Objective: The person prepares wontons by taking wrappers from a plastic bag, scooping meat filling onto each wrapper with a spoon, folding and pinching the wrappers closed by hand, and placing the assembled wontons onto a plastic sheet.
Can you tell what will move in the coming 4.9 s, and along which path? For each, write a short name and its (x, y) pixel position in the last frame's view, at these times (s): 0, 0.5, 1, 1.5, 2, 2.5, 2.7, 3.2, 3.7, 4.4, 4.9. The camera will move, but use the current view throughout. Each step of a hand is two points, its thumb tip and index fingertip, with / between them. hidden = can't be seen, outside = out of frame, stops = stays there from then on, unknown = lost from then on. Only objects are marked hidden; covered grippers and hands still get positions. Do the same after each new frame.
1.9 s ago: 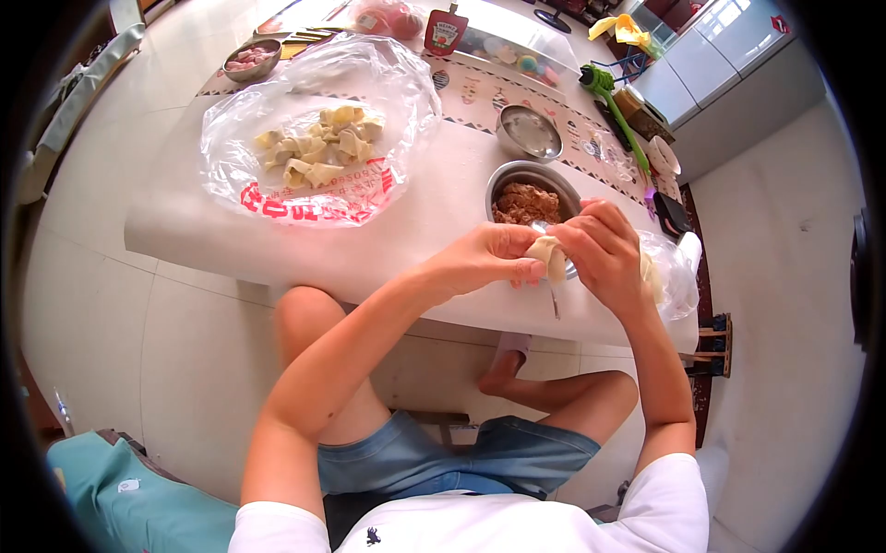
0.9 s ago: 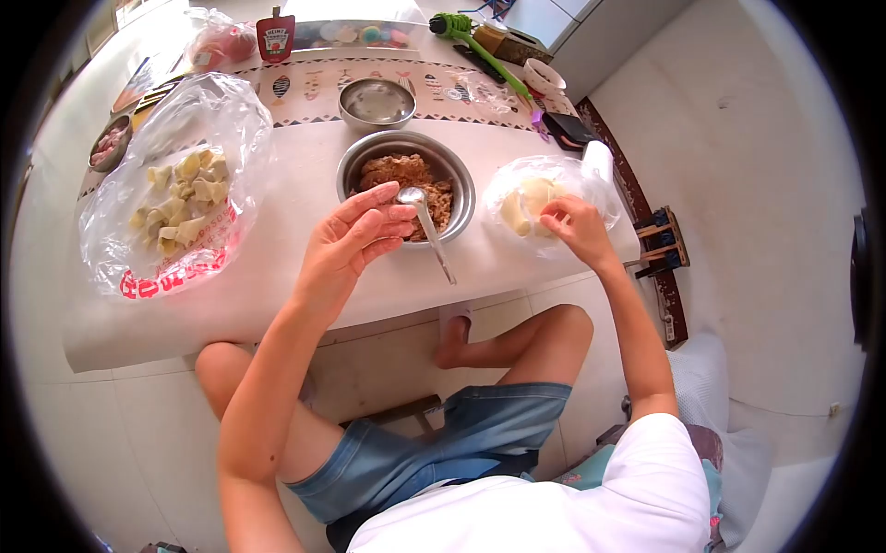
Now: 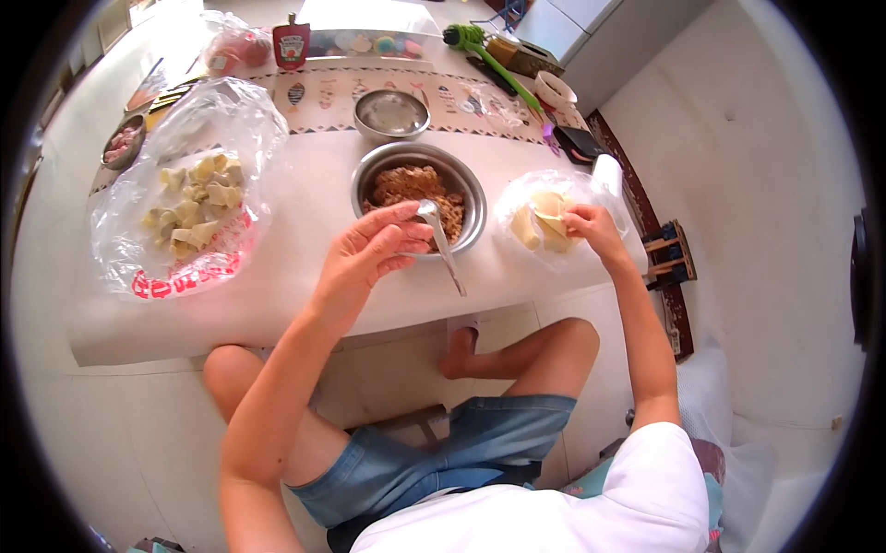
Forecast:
wonton wrapper: (551, 212) (548, 213) (547, 212) (549, 212) (561, 189) (543, 417) (489, 444) (407, 390) (422, 356) (417, 365) (447, 358)
left hand: (395, 226)/(413, 205) (397, 229)/(418, 209) (400, 227)/(420, 212) (400, 228)/(421, 212) (407, 258)/(425, 239) (482, 405)/(526, 367) (469, 443)/(470, 410) (366, 395)/(404, 361) (352, 374)/(430, 358) (396, 350)/(419, 334) (418, 438)/(440, 327)
right hand: (564, 215)/(560, 219) (561, 219)/(560, 219) (562, 213)/(569, 206) (565, 210)/(572, 210) (586, 184)/(593, 170) (568, 379)/(561, 361) (511, 411)/(510, 401) (450, 451)/(443, 450) (449, 397)/(449, 393) (458, 279)/(436, 253) (489, 345)/(488, 321)

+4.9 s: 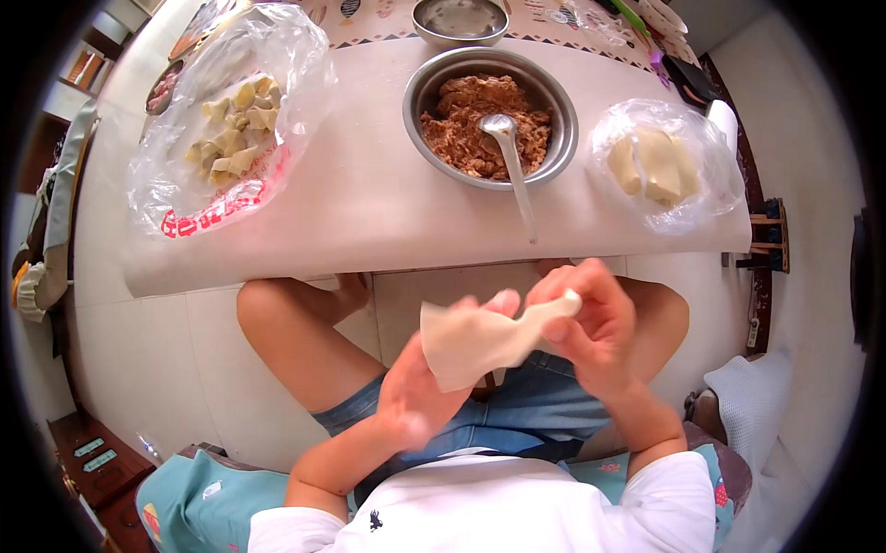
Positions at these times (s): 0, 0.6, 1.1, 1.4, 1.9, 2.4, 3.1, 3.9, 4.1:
wonton wrapper: (478, 340) (435, 335) (427, 258) (415, 211) (419, 243) (429, 279) (434, 294) (449, 292) (435, 282)
metal spoon: (514, 166) (514, 166) (489, 109) (485, 136) (489, 288) (545, 278) (512, 297) (540, 221) (527, 280)
left hand: (400, 448)/(482, 291) (414, 319)/(458, 297) (393, 241)/(437, 215) (377, 197)/(414, 172) (363, 224)/(429, 188) (366, 248)/(448, 217) (401, 274)/(465, 244) (398, 278)/(453, 246) (380, 270)/(435, 236)
right hand: (541, 331)/(550, 294) (561, 218)/(540, 180) (495, 114)/(492, 107) (500, 135)/(489, 129) (530, 347)/(520, 327) (655, 316)/(604, 302) (589, 351)/(568, 325) (638, 261)/(597, 244) (641, 292)/(593, 274)

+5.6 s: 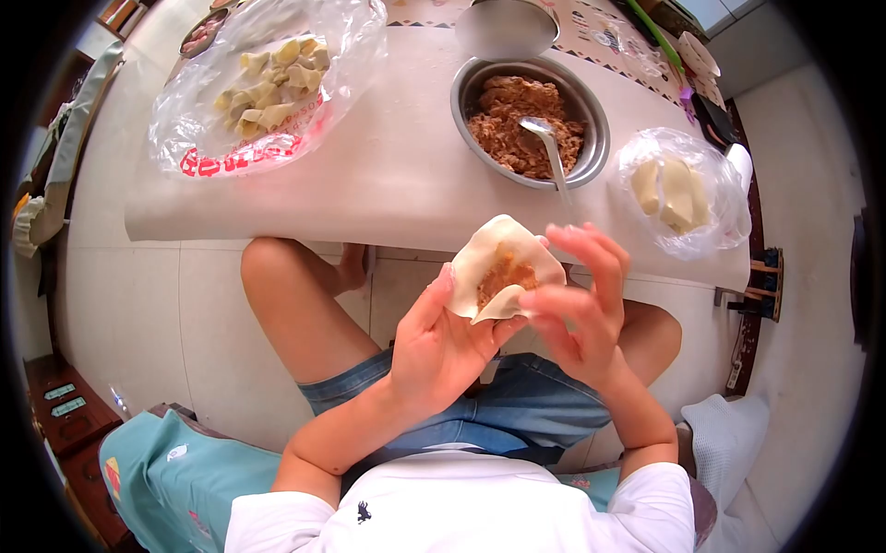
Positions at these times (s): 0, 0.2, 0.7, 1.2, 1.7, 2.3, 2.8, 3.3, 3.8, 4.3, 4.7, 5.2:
wonton wrapper: (504, 270) (501, 273) (513, 280) (505, 287) (517, 289) (530, 302) (437, 262) (431, 249) (479, 282) (493, 292) (480, 307) (443, 280)
left hand: (441, 263)/(501, 241) (444, 260)/(507, 240) (467, 281)/(520, 251) (516, 323)/(520, 264) (514, 294)/(519, 257) (498, 296)/(532, 264) (426, 268)/(394, 230) (436, 282)/(388, 195) (478, 318)/(440, 236) (479, 321)/(477, 270) (477, 331)/(457, 251) (444, 309)/(447, 254)
right hand: (522, 314)/(528, 298) (518, 323)/(520, 307) (535, 286)/(556, 263) (535, 315)/(556, 298) (533, 341)/(527, 333) (567, 259)/(567, 210) (517, 31)/(532, 35) (505, 224)/(487, 150) (492, 316)/(512, 296) (503, 294)/(528, 275) (526, 322)/(522, 324) (551, 349)/(559, 203)

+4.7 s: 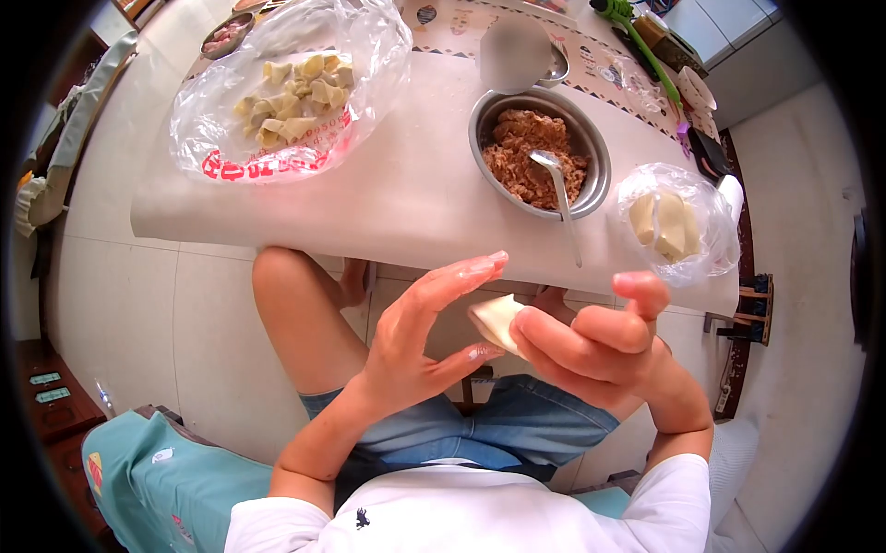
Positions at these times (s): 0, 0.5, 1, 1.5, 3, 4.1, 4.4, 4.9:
wonton wrapper: (500, 322) (465, 298) (488, 312) hidden hidden hidden hidden hidden
left hand: (493, 344)/(485, 271) (467, 323)/(468, 274) (492, 339)/(478, 295) (349, 161)/(381, 142) (528, 306)/(550, 304) (670, 286)/(674, 281) (670, 238)/(686, 229) (678, 239)/(676, 233)
right hand: (540, 337)/(537, 337) (567, 356)/(576, 233) (571, 321)/(575, 274) (673, 285)/(675, 263) (698, 177)/(696, 176) (684, 221)/(677, 219) (671, 250)/(679, 241) (687, 237)/(684, 234)

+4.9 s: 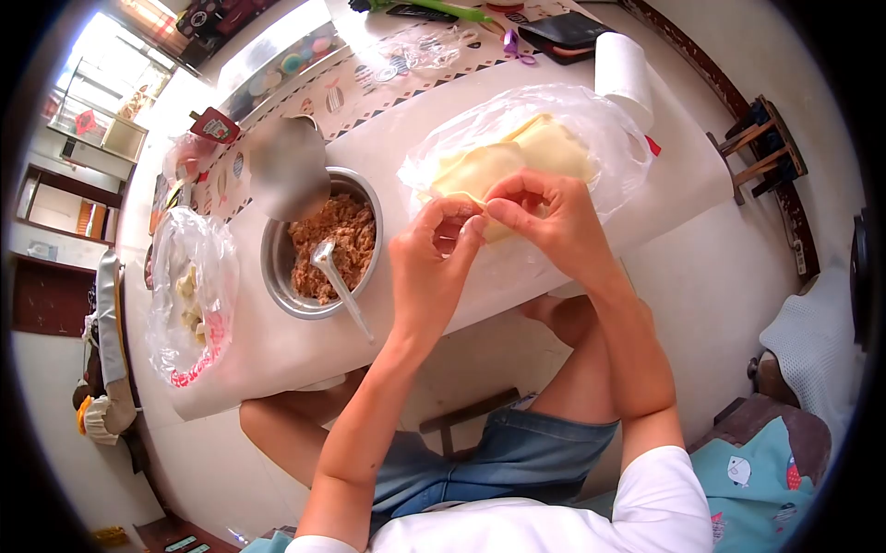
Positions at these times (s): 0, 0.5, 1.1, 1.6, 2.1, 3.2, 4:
wonton wrapper: (480, 174) (487, 174) (546, 160) (619, 158) (387, 400) (319, 415) (311, 358)
metal spoon: (341, 285) (341, 285) (341, 285) (341, 285) (341, 285) (305, 266) (296, 301)
left hand: (481, 221)/(477, 214) (484, 219)/(477, 209) (466, 210)/(469, 216) (458, 212)/(436, 190) (369, 415)/(379, 397) (283, 405)/(318, 379) (277, 357)/(300, 328)
right hand: (493, 207)/(494, 203) (496, 215)/(500, 206) (602, 135)/(586, 130) (663, 121)/(648, 113) (347, 348)/(333, 339) (328, 298)/(299, 293) (300, 296)/(307, 291)

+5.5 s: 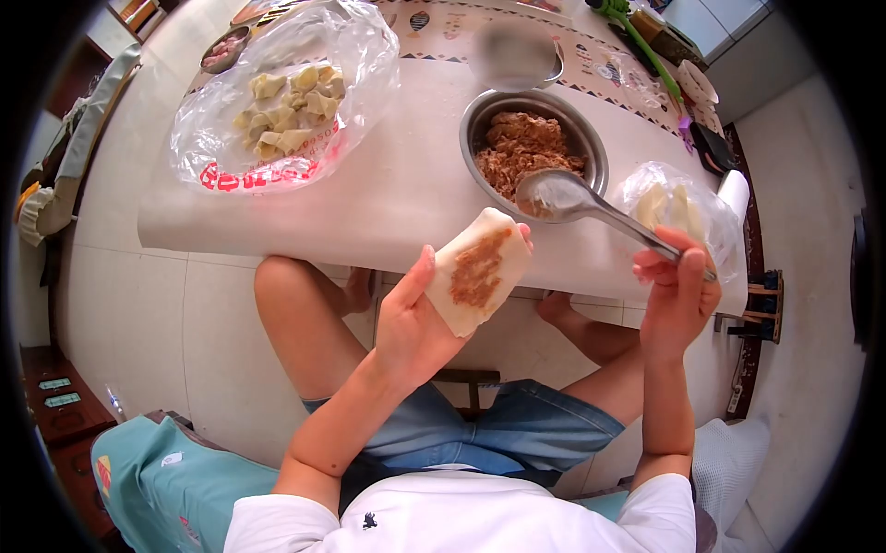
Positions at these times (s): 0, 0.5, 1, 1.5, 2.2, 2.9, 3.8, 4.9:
wonton wrapper: (478, 270) (444, 248) (498, 289) (505, 289) (497, 291) (505, 298) (532, 297) (472, 257)
metal spoon: (609, 216) (617, 244) (559, 204) stops
left hand: (431, 239)/(497, 223) (392, 230)/(452, 199) (461, 268)/(512, 247) (512, 307)/(520, 255) (500, 305)/(512, 272) (500, 309)/(511, 285) (512, 320)/(518, 270) (469, 304)/(457, 222)
right hand: (697, 252)/(654, 231) (678, 261)/(654, 243) (512, 348)/(513, 320) (531, 311)/(547, 304) (532, 318)/(549, 312) (522, 338)/(525, 350) (538, 318)/(543, 313) (499, 297)/(499, 259)

